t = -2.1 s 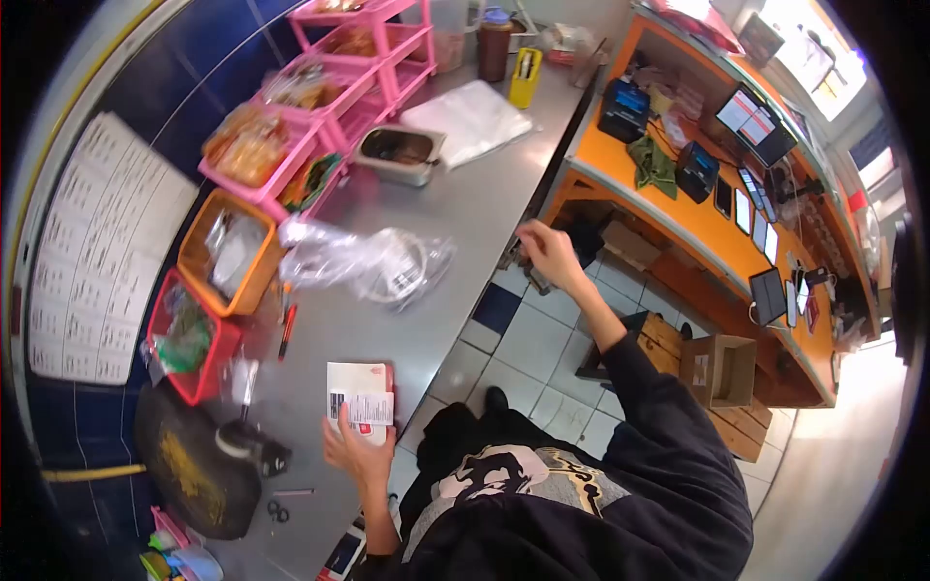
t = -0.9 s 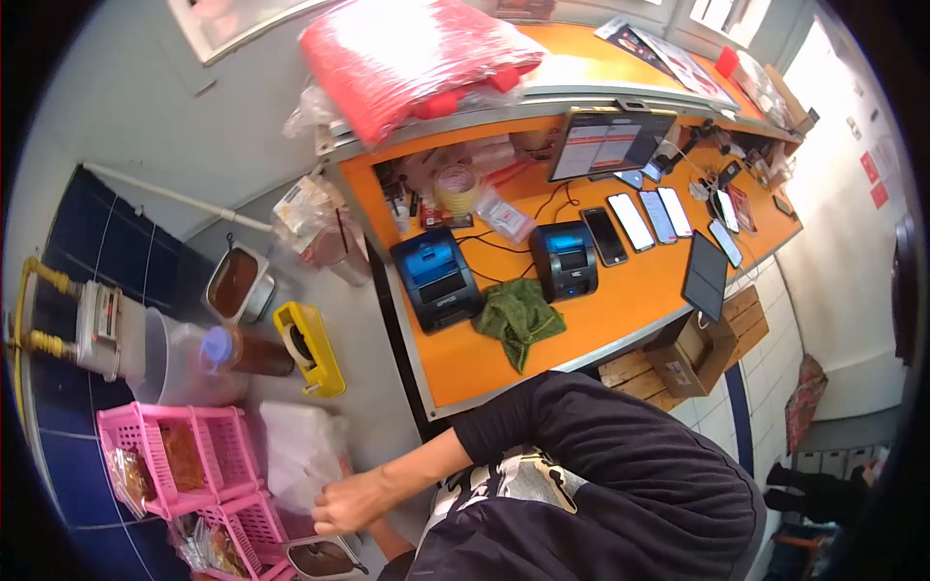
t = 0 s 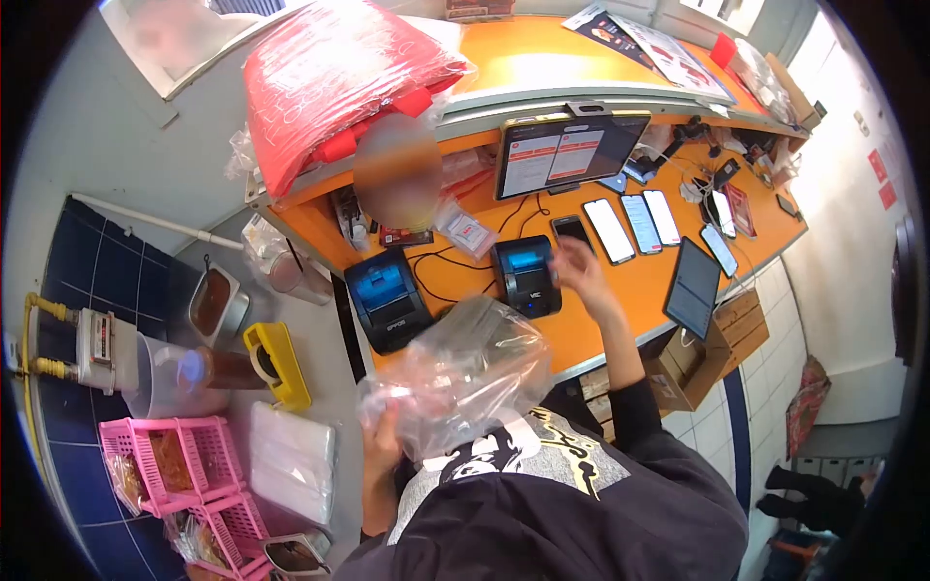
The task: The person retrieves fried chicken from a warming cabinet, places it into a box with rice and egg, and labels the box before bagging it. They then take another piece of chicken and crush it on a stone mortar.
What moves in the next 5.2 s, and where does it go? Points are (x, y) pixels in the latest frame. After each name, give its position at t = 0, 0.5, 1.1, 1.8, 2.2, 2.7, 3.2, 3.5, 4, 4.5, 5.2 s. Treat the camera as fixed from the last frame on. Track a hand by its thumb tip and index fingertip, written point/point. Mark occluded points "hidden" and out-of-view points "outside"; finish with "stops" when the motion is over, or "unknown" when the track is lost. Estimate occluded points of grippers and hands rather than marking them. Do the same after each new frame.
clear plastic bag: (462, 375) (442, 373) (466, 401) (519, 509) (584, 561) outside outside outside outside outside outside
left hand: (384, 400)/(401, 396) (423, 408)/(411, 392) (399, 413)/(434, 395) (497, 532)/(503, 498) (567, 577)/(574, 552) outside outside outside outside outside outside
right hand: (555, 263)/(559, 243) (573, 179)/(557, 177) (454, 419)/(451, 375) (547, 489)/(544, 488) (602, 551)/(606, 553) outside outside outside outside outside unknown

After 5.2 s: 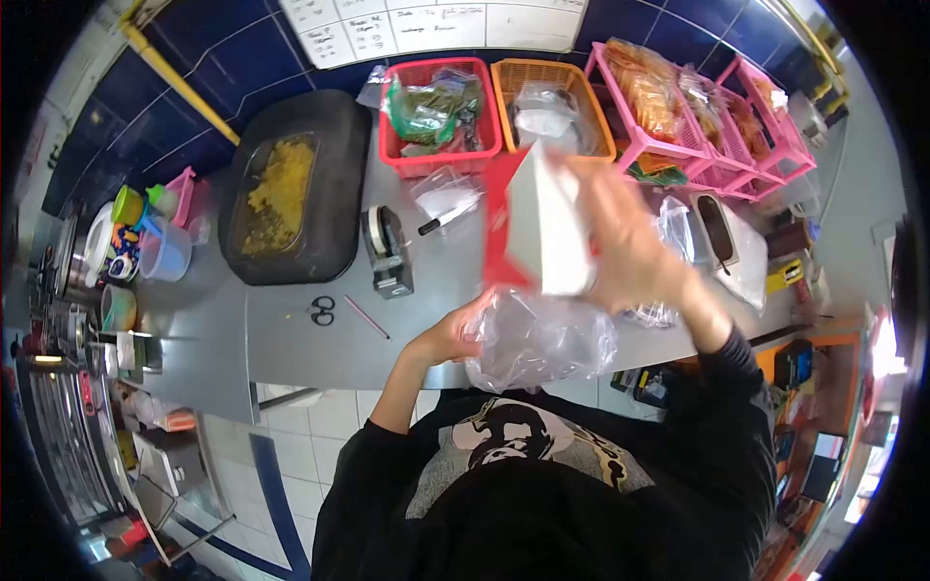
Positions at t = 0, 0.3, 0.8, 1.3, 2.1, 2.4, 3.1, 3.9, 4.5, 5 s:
red and white food box: (538, 221) (497, 295) (522, 297) stops
clear plastic bag: (538, 340) (526, 295) (523, 274) (526, 264) (518, 258) (518, 262) (507, 271) (465, 286) (500, 333) (505, 348)
small clear packet with white contents: hidden hidden hidden (544, 112) (547, 127) (557, 117) (556, 155) (540, 242) hidden hidden
left hand: (484, 349)/(493, 289) (464, 342)/(461, 272) (476, 311)/(465, 241) (458, 336)/(453, 281) (472, 323)/(453, 276) (471, 323)/(452, 274) (452, 323)/(429, 251) (436, 350)/(409, 299) (471, 375)/(422, 348) (486, 377)/(446, 351)
right hand: (559, 278)/(563, 154) (510, 325)/(492, 255) (530, 328)/(484, 310) (531, 92)/(528, 88) (560, 119)/(559, 114) (564, 95)/(561, 93) (571, 115)/(539, 121) (481, 346)/(473, 336) (477, 350)/(459, 345) (526, 319)/(484, 310)

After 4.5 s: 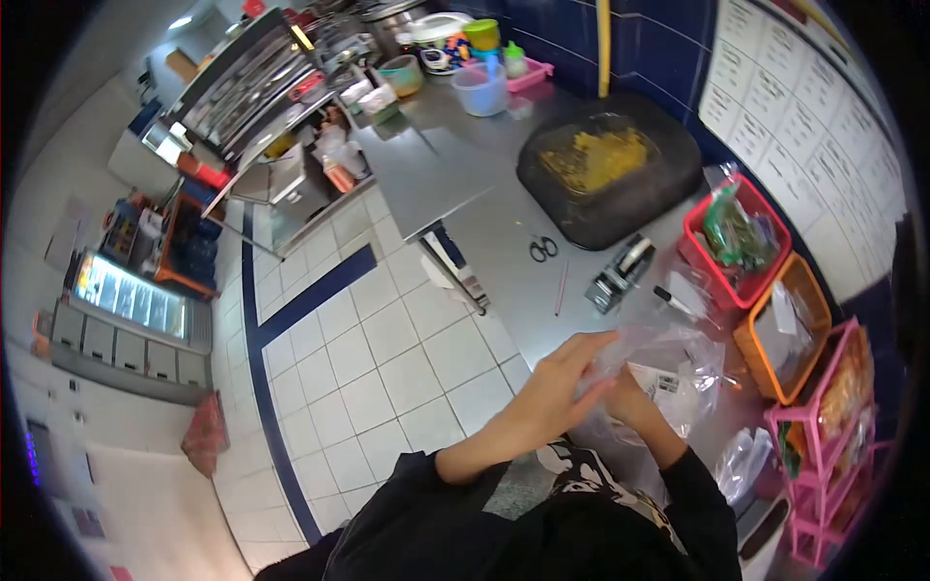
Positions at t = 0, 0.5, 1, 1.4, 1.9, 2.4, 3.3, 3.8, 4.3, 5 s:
red and white food box: (661, 402) (661, 402) (661, 402) (661, 402) (661, 402) (661, 402) (656, 417) (654, 413) (637, 414) (648, 414)
clear plastic bag: (657, 385) (644, 398) (650, 386) (662, 369) (655, 427) (665, 430) (683, 421) (677, 412) (663, 401) (676, 397)
left hand: (611, 384)/(616, 334) (610, 399)/(619, 355) (607, 375)/(614, 328) (618, 303)/(634, 258) (699, 332)/(734, 301) (714, 366)/(741, 340) (618, 369)/(621, 364) (634, 368)/(659, 397) (619, 358)/(645, 384) (627, 444)/(668, 353)
right hand: (589, 393)/(584, 376) (631, 418)/(623, 380) (634, 410)/(632, 368) (718, 434)/(743, 413) (698, 513)/(662, 482) (703, 413)/(721, 384) (736, 441)/(755, 432) (707, 433)/(732, 431) (708, 417)/(732, 419) (701, 382)/(713, 378)

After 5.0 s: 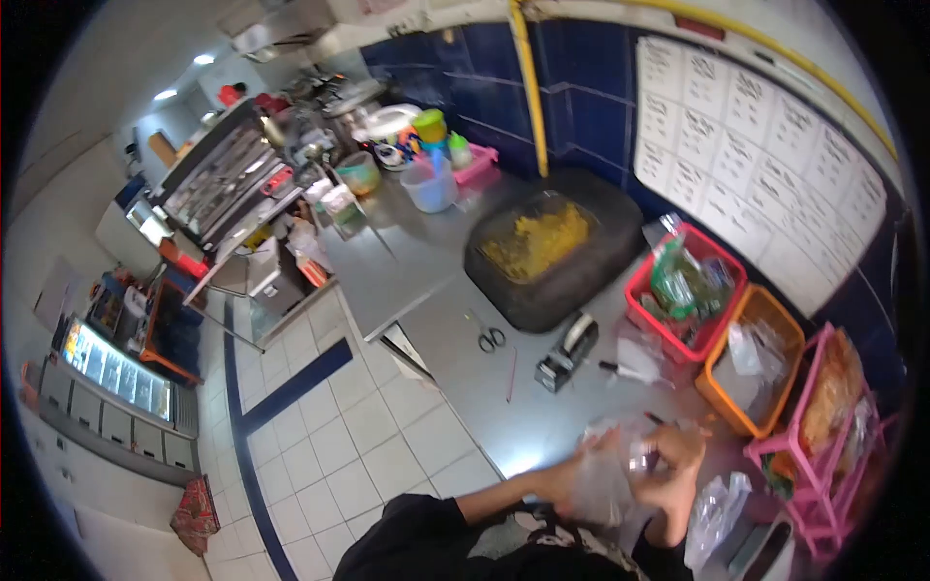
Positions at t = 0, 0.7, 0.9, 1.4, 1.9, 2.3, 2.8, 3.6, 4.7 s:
red and white food box: (603, 482) (613, 478) (616, 477) (613, 470) (601, 471) (546, 445) (556, 444) (557, 452) (551, 441)
clear plastic bag: (613, 468) (606, 428) (594, 471) (567, 459) (584, 458) (569, 468) (539, 485) (527, 439) (538, 481)
thin white cable tie: hidden hidden hidden hidden hidden (669, 382) (567, 463) hidden hidden
left hand: (574, 515)/(611, 424) (617, 515)/(633, 459) (625, 481)/(616, 437) (622, 452)/(623, 453) (598, 463)/(615, 431) (566, 459)/(568, 442) (551, 471)/(559, 467) (554, 457)/(554, 451) (552, 471)/(558, 467)
right hand: (628, 455)/(639, 450) (596, 451)/(602, 430) (507, 480)/(505, 465) (587, 535)/(647, 499) (659, 444)/(673, 405) (676, 387)/(677, 387) (574, 466)/(575, 460) (553, 479)/(551, 473) (567, 460)/(570, 459)

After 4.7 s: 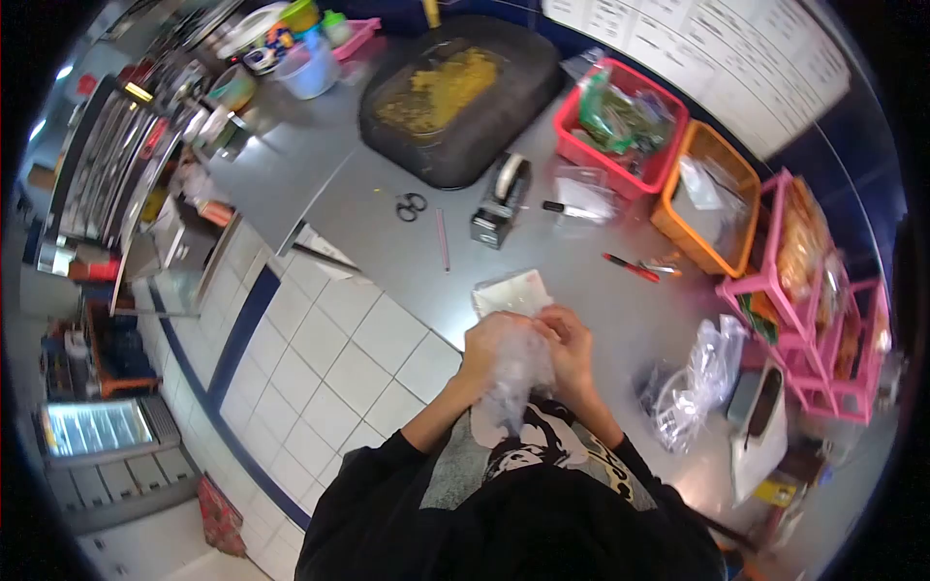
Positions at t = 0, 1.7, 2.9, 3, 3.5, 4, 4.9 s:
sliding glass cabinet door: hidden (40, 278) (79, 209) (80, 206) (92, 176) stops
left hand: (524, 340)/(529, 334) (65, 333)/(56, 341) (75, 254)/(74, 251) (77, 249)/(74, 248) (117, 230)/(116, 226) (112, 228)/(110, 225) (106, 235)/(103, 233)
right hand: (537, 323)/(540, 322) (68, 273)/(59, 273) (82, 235)/(75, 234) (85, 231)/(78, 230) (106, 202)/(103, 194) (115, 201)/(115, 201) (98, 224)/(100, 216)

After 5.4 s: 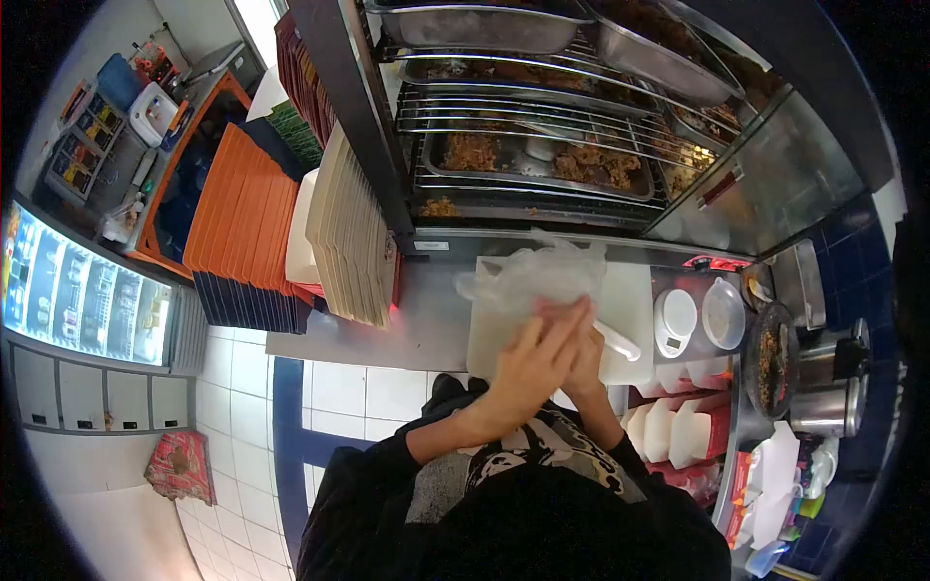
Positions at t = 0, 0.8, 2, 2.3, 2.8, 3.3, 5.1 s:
shallow metal tray: (538, 160) (538, 160) (525, 188) (525, 194) (530, 192) (532, 189) hidden
piece of fried chicken: (469, 151) (469, 151) (470, 169) (470, 183) (485, 187) (494, 185) (115, 184)
left hand: (552, 351)/(579, 310) (562, 369)/(576, 349) (522, 287)/(517, 270) (495, 284)/(460, 253) (494, 278)/(470, 249) (490, 265)/(470, 243) (205, 401)/(206, 398)
right hand: (542, 337)/(547, 313) (604, 272)/(559, 243) (462, 161)/(485, 155) (460, 187)/(484, 163) (490, 183)/(498, 167) (518, 175)/(509, 165) (110, 180)/(121, 168)

